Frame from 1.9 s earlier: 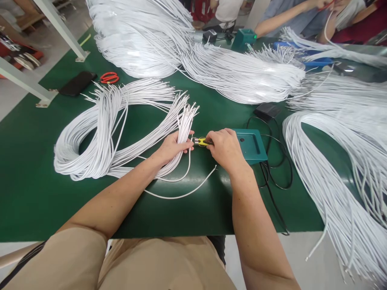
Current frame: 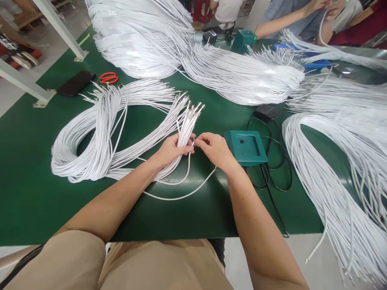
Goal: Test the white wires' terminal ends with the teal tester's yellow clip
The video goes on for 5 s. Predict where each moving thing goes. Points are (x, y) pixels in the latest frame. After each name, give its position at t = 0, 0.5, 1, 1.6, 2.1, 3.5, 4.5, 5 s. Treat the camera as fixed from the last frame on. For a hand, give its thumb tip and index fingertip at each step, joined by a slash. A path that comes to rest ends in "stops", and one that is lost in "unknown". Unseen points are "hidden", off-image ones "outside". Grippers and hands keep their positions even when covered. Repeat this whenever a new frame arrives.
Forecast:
single white wire: (187, 172) (188, 172) (188, 173) (191, 154) hidden hidden hidden hidden
left hand: (194, 149)/(194, 137) (194, 147)/(193, 136) (195, 149)/(194, 139) (192, 144)/(190, 135) (195, 147)/(191, 142) (195, 147)/(188, 142) stops
right hand: (197, 140)/(196, 147) (211, 144)/(208, 144) (218, 138)/(219, 131) (175, 177)/(178, 177) (196, 130)/(198, 133) (194, 135)/(194, 140) (195, 138)/(195, 138) (194, 136)/(193, 140)

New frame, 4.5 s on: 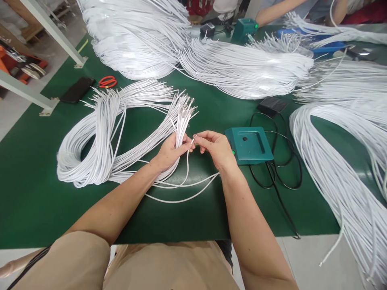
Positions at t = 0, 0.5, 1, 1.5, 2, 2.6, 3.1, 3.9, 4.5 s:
bundle of white wires: (180, 135) (180, 135) (183, 138) (185, 138) (186, 140) (180, 135) (185, 139) stops
single white wire: (187, 169) (187, 170) (189, 171) (190, 172) (191, 173) (181, 186) hidden hidden hidden
single white wire: hidden hidden hidden hidden hidden hidden (188, 165) (192, 170) (193, 172)
left hand: (193, 145)/(186, 142) (192, 144)/(185, 140) (194, 146)/(196, 136) (195, 146)/(195, 135) (196, 148)/(195, 139) (192, 143)/(189, 133) (196, 148)/(193, 141) (198, 150)/(189, 143) (199, 149)/(189, 144)
right hand: (194, 138)/(195, 138) (193, 137)/(192, 141) (201, 141)/(200, 144) (214, 141)/(210, 141) (223, 136)/(222, 128) (178, 166)/(180, 167) (199, 137)/(198, 140) (197, 135)/(197, 139) (204, 127)/(196, 137)

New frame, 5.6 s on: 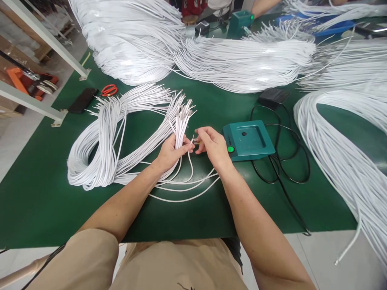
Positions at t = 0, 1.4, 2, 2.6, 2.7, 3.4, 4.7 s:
single white wire: (192, 169) (193, 171) (192, 171) (178, 184) (175, 191) hidden hidden
left hand: (193, 146)/(185, 141) (195, 146)/(194, 136) (194, 147)/(193, 137) (185, 137)/(185, 131) (186, 138)/(185, 132) (197, 152)/(188, 149) (192, 143)/(185, 140)
right hand: (198, 132)/(195, 135) (213, 138)/(208, 140) (226, 130)/(228, 118) (179, 178)/(182, 183) (178, 180)/(183, 187) (197, 130)/(200, 137) (193, 136)/(193, 138)

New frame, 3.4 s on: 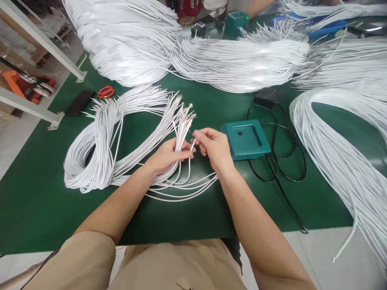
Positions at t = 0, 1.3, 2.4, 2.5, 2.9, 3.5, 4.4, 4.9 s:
left hand: (194, 153)/(185, 149) (189, 143)/(182, 141) (191, 146)/(189, 135) (191, 147)/(190, 136) (191, 147)/(190, 137) (190, 147)/(188, 139) (190, 152)/(187, 142) (192, 147)/(185, 142)
right hand: (193, 131)/(196, 138) (190, 137)/(189, 139) (210, 141)/(204, 139) (210, 140)/(204, 141) (208, 140)/(203, 140) (221, 130)/(223, 118) (193, 133)/(193, 137) (186, 137)/(189, 139)

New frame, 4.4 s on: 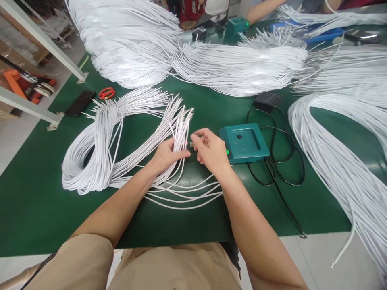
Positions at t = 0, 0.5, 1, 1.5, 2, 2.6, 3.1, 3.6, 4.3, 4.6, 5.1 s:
single white wire: hidden (184, 174) (184, 173) (185, 175) (183, 175) (185, 175) (187, 176) (188, 177) (182, 190) hidden hidden
left hand: (189, 155)/(186, 144) (190, 149)/(184, 144) (190, 148)/(183, 144) (191, 151)/(186, 146) (188, 148)/(187, 133) (188, 147)/(188, 135) (190, 149)/(189, 139) (192, 151)/(191, 140) (182, 143)/(182, 140) (185, 146)/(181, 139) (186, 144)/(181, 140)
right hand: (192, 135)/(192, 140) (185, 140)/(188, 141) (189, 137)/(191, 144) (190, 133)/(188, 142) (188, 138)/(188, 139) (196, 141)/(194, 144) (208, 143)/(203, 144) (207, 139)/(205, 137) (173, 171)/(176, 173) (179, 167)/(183, 178) (185, 143)/(187, 147)

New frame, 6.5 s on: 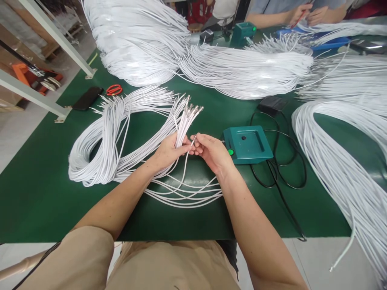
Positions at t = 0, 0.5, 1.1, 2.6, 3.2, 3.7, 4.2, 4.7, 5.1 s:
single white wire: (184, 173) (184, 172) (184, 173) (185, 175) (175, 190) hidden hidden hidden hidden
left hand: (193, 147)/(188, 144) (193, 146)/(192, 135) (192, 147)/(192, 136) (193, 149)/(192, 140) (189, 141)/(189, 138) (195, 147)/(191, 143) (194, 146)/(184, 144) (197, 148)/(188, 148) (193, 146)/(187, 144)
right hand: (197, 133)/(193, 139) (196, 140)/(196, 142) (204, 142)/(201, 140) (226, 133)/(230, 123) (179, 184)/(185, 191) (195, 136)/(195, 142) (196, 137)/(197, 144) (197, 133)/(194, 142) (197, 136)/(191, 137)

